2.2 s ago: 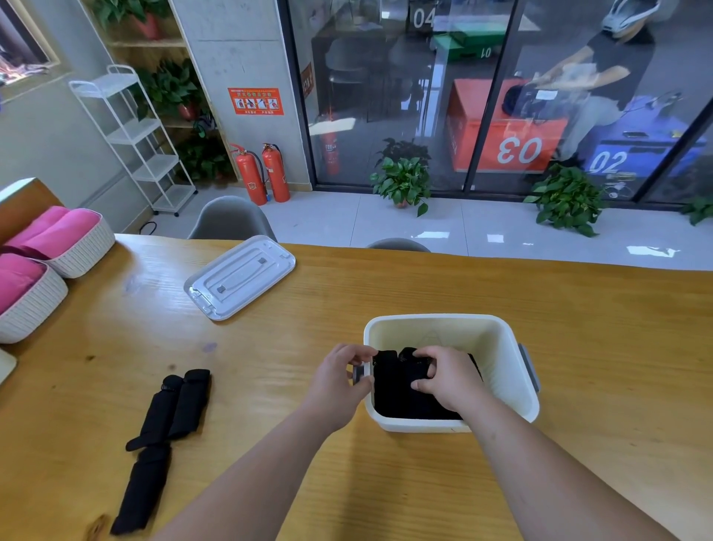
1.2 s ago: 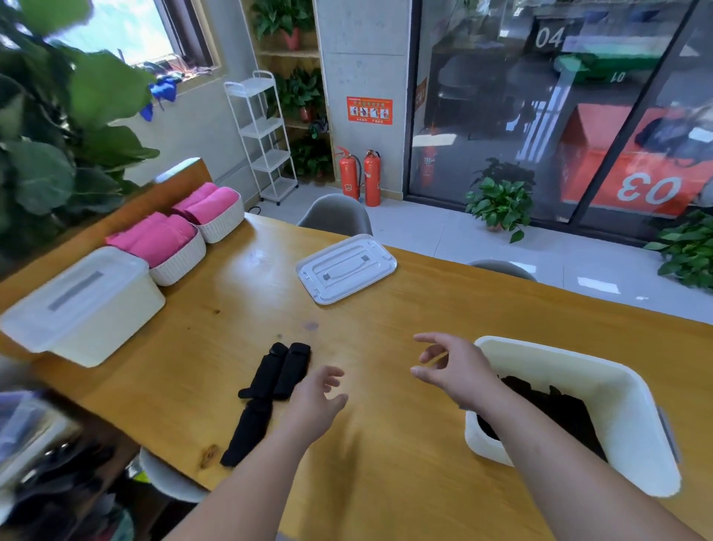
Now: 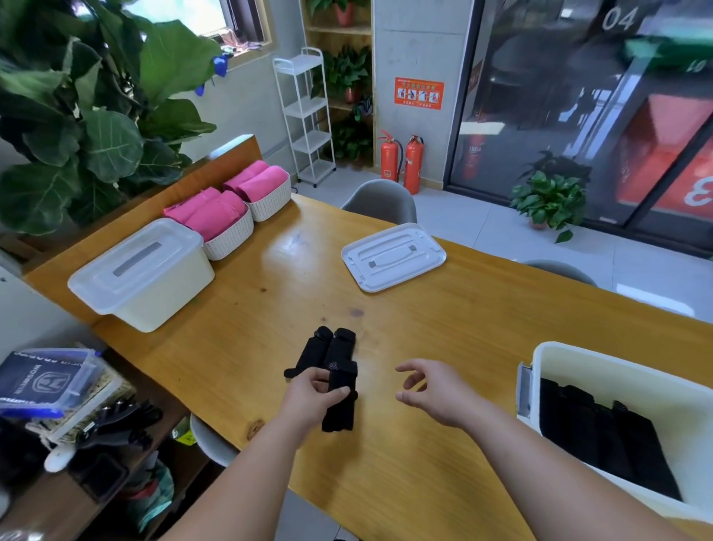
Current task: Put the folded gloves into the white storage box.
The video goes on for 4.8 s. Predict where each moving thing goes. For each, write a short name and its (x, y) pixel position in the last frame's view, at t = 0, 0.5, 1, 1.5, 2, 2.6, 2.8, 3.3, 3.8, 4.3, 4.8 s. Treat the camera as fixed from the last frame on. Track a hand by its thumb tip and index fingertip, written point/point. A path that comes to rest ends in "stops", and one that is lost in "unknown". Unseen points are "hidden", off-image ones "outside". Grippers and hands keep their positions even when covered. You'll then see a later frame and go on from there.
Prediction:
folded black glove: (340, 396) (486, 362) (642, 407) (663, 444) (622, 441) (616, 443) (611, 444) (611, 444) hidden hidden hidden
left hand: (346, 388)/(332, 378) (488, 353)/(473, 341) (627, 396)/(614, 383) (594, 406)/(596, 388) (587, 409)/(592, 389) (588, 409)/(593, 388) (589, 412)/(593, 390) (584, 403)/(593, 384) (459, 372)/(458, 356) (361, 374)/(356, 357) (344, 356)/(331, 337)
right hand: (394, 394)/(395, 369) (496, 364)/(502, 321) (643, 418)/(647, 374) (659, 439)/(650, 394) (624, 450)/(615, 407) (613, 446)/(604, 413) (609, 451)/(598, 408) (609, 426)/(605, 388) (517, 362)/(519, 331) (410, 370)/(411, 345) (381, 370)/(385, 350)

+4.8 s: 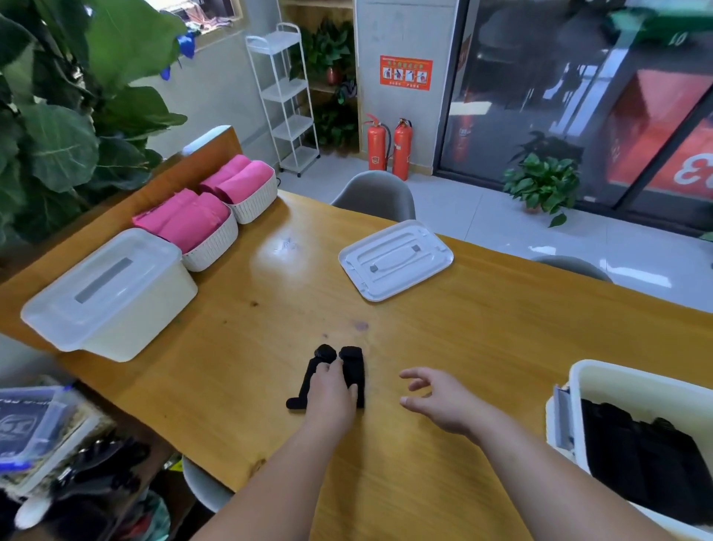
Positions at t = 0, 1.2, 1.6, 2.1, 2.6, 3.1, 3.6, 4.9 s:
folded black glove: (353, 374) (534, 380) (698, 435) outside outside (710, 476) outside (708, 480)
left hand: (352, 380)/(336, 357) (533, 387)/(532, 353) outside outside outside outside/(704, 429) outside outside/(705, 437)
right hand: (399, 399)/(400, 373) (546, 382)/(548, 342) (712, 451)/outside outside outside outside outside outside

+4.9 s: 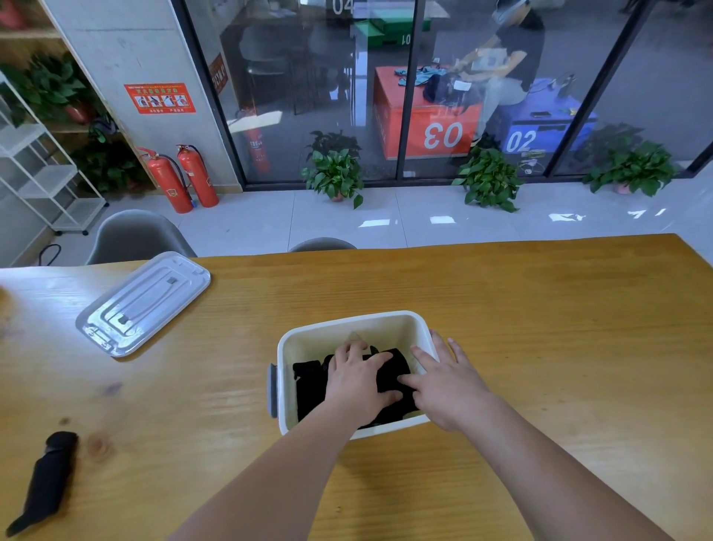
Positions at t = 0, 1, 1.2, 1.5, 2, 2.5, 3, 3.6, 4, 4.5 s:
folded black glove: (48, 482) (48, 482) (48, 482) (48, 482) (54, 468) (86, 464) (126, 423) (249, 355) (318, 344) (351, 363)
left hand: (401, 388)/(389, 348) (272, 384)/(256, 340) (204, 404)/(182, 363) (111, 448)/(87, 416) (45, 482)/(23, 467) (67, 477)/(46, 473) (101, 430)/(92, 422) (227, 355)/(224, 347) (301, 340)/(296, 340) (303, 343)/(305, 348)
right hand: (416, 384)/(399, 369) (277, 391)/(274, 346) (216, 402)/(215, 354) (148, 440)/(147, 392) (101, 483)/(103, 433) (116, 475)/(121, 427) (139, 426)/(152, 402) (240, 362)/(243, 330) (317, 338)/(307, 307) (354, 354)/(343, 330)

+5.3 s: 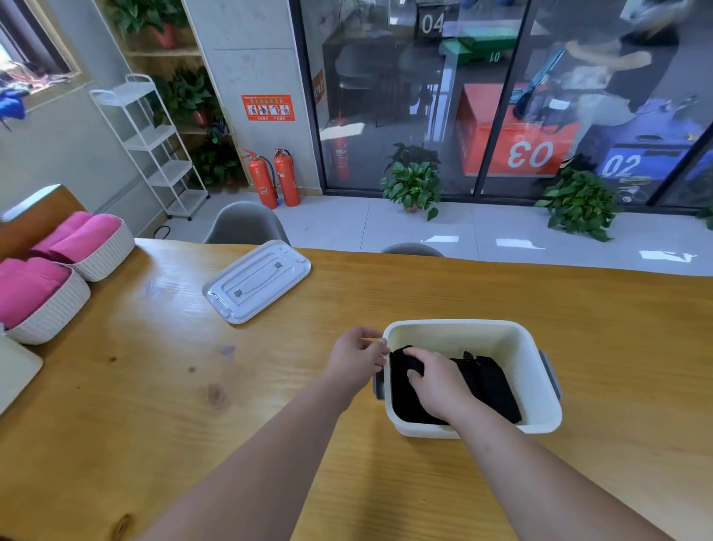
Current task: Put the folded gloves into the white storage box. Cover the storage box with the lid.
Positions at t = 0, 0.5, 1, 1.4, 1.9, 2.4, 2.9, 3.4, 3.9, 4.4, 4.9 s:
folded black glove: (405, 383) (407, 384) (405, 387) (407, 384) (358, 370) stops
white storage box: (468, 378) (468, 378) (468, 378) (468, 378) (454, 379) (408, 371) (408, 360) stops
left hand: (380, 339)/(381, 337) (380, 340)/(380, 336) (380, 343)/(378, 337) (386, 350)/(379, 338) (398, 371)/(390, 337) (346, 355)/(340, 325) (317, 335)/(299, 305) (254, 328)/(239, 307) (240, 328)/(228, 309) (249, 325)/(246, 320) (228, 322)/(228, 323)
right hand: (412, 368)/(406, 347) (409, 378)/(403, 345) (400, 392)/(397, 353) (404, 391)/(398, 351) (508, 366)/(508, 341) (454, 364)/(465, 340) (373, 336)/(390, 305) (287, 311)/(302, 282) (264, 318)/(275, 292) (271, 319)/(277, 293) (275, 314)/(275, 281)

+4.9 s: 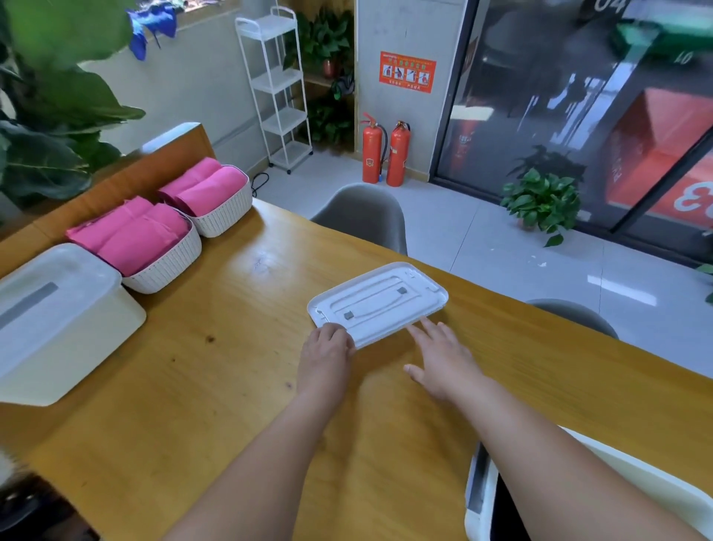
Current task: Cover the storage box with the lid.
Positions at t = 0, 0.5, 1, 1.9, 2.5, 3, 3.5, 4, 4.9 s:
white storage box: (596, 502) (596, 502) (596, 502) (596, 502) (596, 502) (596, 502) (596, 502) (596, 502) outside
white box lid with gray handle: (378, 305) (402, 332) (510, 322) (601, 499) (585, 509) stops
left hand: (345, 349)/(346, 351) (352, 336)/(354, 337) (463, 325)/(452, 316) (524, 480)/(510, 428) (514, 495)/(498, 440) (519, 488)/(502, 471) (517, 488)/(496, 452) (516, 484)/(498, 447) (519, 483)/(497, 446)
right hand: (405, 362)/(412, 317) (442, 346)/(440, 318) (650, 342)/(633, 299) outside outside outside outside outside outside

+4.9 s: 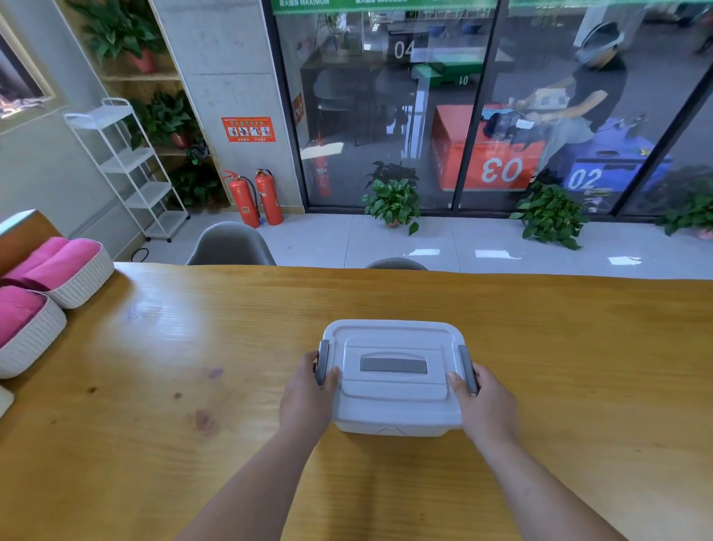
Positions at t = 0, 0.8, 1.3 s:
white storage box: (396, 416) (256, 373) (201, 326)
white box lid with gray handle: (394, 369) (295, 339) (252, 314)
left hand: (333, 365)/(320, 352) (262, 353)/(247, 337) (221, 323)/(207, 308)
right hand: (454, 371)/(463, 368) (352, 343)/(375, 319) (301, 319)/(325, 299)

